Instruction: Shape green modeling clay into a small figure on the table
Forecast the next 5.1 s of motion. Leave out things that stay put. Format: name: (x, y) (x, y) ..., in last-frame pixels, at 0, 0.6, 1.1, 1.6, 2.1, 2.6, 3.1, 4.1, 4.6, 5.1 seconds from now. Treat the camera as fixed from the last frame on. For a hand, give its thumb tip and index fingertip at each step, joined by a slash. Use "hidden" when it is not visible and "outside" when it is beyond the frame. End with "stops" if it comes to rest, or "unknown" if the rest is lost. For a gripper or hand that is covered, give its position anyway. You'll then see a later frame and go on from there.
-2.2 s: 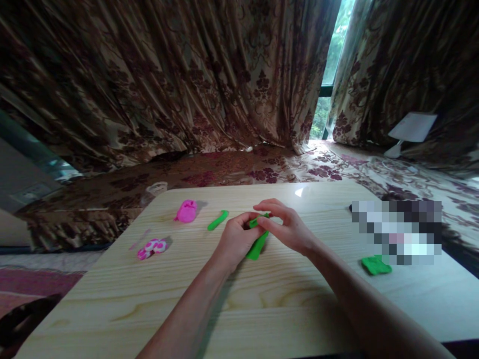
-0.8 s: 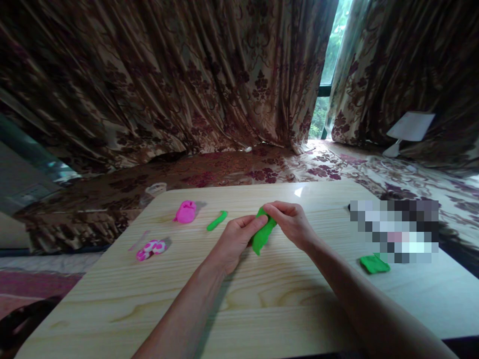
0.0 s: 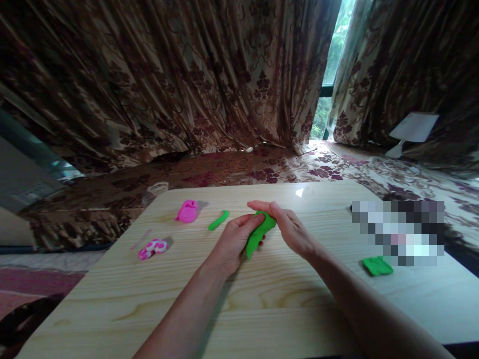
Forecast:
flat green clay sheet: (259, 233) (254, 230) (254, 230) (254, 231) (256, 237) (263, 228) (262, 264) (263, 257) stops
left hand: (264, 216)/(268, 224) (259, 214)/(263, 217) (260, 216)/(262, 215) (261, 216)/(261, 214) (267, 223)/(266, 224) (257, 222)/(256, 224) (248, 270)/(254, 248) unknown
right hand: (277, 203)/(252, 206) (275, 203)/(258, 196) (278, 201)/(255, 200) (273, 207)/(251, 206) (264, 216)/(255, 207) (274, 213)/(270, 215) (284, 260)/(275, 251) (297, 251)/(274, 247) (279, 255)/(268, 250) (278, 251)/(274, 250)

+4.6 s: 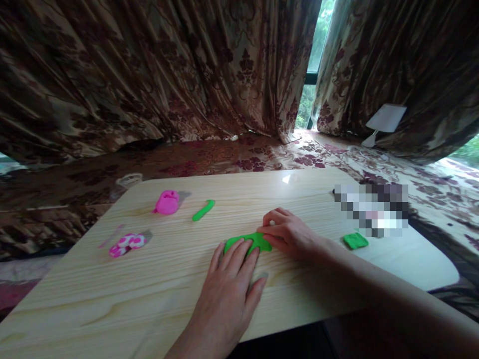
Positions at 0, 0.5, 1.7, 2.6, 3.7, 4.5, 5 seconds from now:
flat green clay sheet: (250, 241) (250, 240) (250, 245) (235, 250) (236, 255) stops
left hand: (261, 279)/(264, 252) (259, 279)/(262, 249) (223, 271)/(229, 250) (224, 278)/(232, 259) (168, 298)/(169, 267) (224, 277)/(232, 260) (226, 278)/(232, 258)
right hand: (267, 238)/(256, 235) (266, 235)/(262, 235) (280, 247)/(268, 244) (252, 256)/(237, 259) (188, 226)/(187, 203) (237, 213)/(220, 198) (248, 202)/(233, 191)

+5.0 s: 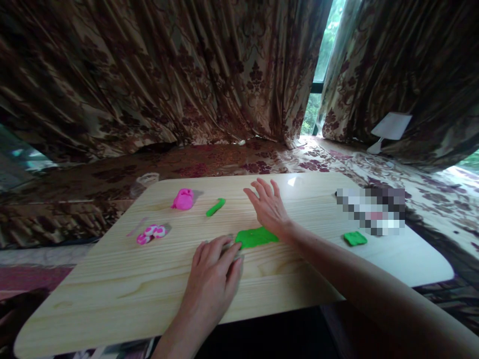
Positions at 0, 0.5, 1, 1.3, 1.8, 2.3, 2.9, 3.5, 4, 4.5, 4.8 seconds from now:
flat green clay sheet: (257, 236) (257, 236) (257, 236) (257, 236) (257, 236) (257, 236) (257, 236) (264, 232) (258, 195) (256, 201) (259, 200)
left hand: (239, 260)/(243, 245) (240, 260)/(243, 245) (240, 262)/(242, 243) (239, 262)/(241, 243) (232, 260)/(236, 243) (236, 259)/(241, 248) (236, 262)/(241, 249) (253, 227)/(253, 225) (255, 188)/(251, 182) (251, 194)/(254, 192) (254, 196)/(258, 193)
right hand: (258, 197)/(245, 187) (262, 202)/(249, 190) (254, 202)/(241, 191) (243, 204)/(231, 195) (232, 212)/(224, 207) (226, 208)/(217, 204) (247, 202)/(237, 195) (276, 185)/(267, 174) (274, 182)/(262, 188) (263, 198)/(256, 184) (265, 197)/(253, 187)

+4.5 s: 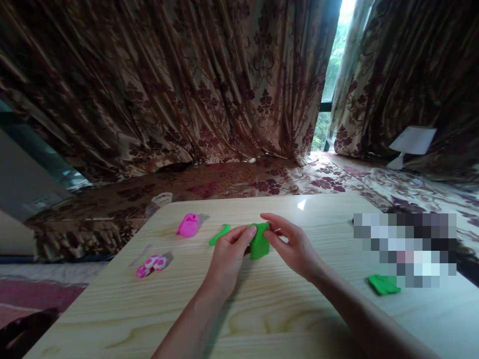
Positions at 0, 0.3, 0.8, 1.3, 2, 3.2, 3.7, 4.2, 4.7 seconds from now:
left hand: (255, 230)/(259, 225) (258, 232)/(263, 227) (260, 236)/(264, 228) (257, 231)/(259, 229) (262, 236)/(265, 235) (256, 233)/(257, 229) (253, 230)/(255, 229) stops
right hand: (268, 234)/(261, 217) (270, 235)/(256, 223) (272, 231)/(256, 231) (271, 232)/(268, 226) (269, 235)/(263, 230) (264, 237)/(260, 228) (265, 241)/(253, 227) (267, 242)/(254, 227) (270, 232)/(259, 227)

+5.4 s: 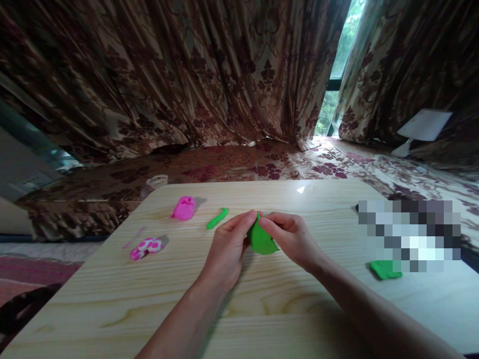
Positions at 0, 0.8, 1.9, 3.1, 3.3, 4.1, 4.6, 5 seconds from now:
left hand: (255, 214)/(260, 213) (256, 217)/(260, 215) (266, 228)/(272, 220) (258, 219)/(262, 219) (260, 221)/(265, 219) (266, 226)/(271, 220) (271, 230)/(276, 225) (274, 233)/(278, 228)
right hand: (262, 220)/(259, 233) (271, 212)/(262, 214) (270, 216)/(266, 221) (266, 224)/(256, 214) (268, 221)/(259, 219) (272, 217)/(264, 221) (269, 218)/(262, 218) (267, 221)/(264, 223)

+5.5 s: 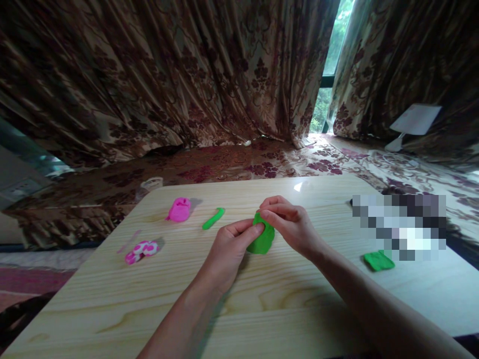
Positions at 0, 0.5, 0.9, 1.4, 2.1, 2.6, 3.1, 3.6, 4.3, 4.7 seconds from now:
left hand: (264, 227)/(269, 220) (258, 219)/(263, 216) (260, 222)/(265, 217) (261, 223)/(266, 219) (256, 220)/(261, 215) (252, 217)/(260, 220) (257, 217)/(262, 219) (257, 221)/(261, 222) (257, 224)/(264, 220) (262, 232)/(262, 232)
right hand: (266, 213)/(259, 219) (271, 205)/(264, 211) (268, 211)/(257, 210) (269, 209)/(255, 209) (270, 208)/(258, 207) (270, 210)/(264, 215) (267, 214)/(262, 221) (266, 213)/(261, 227) (264, 220)/(256, 216) (267, 217)/(263, 216)

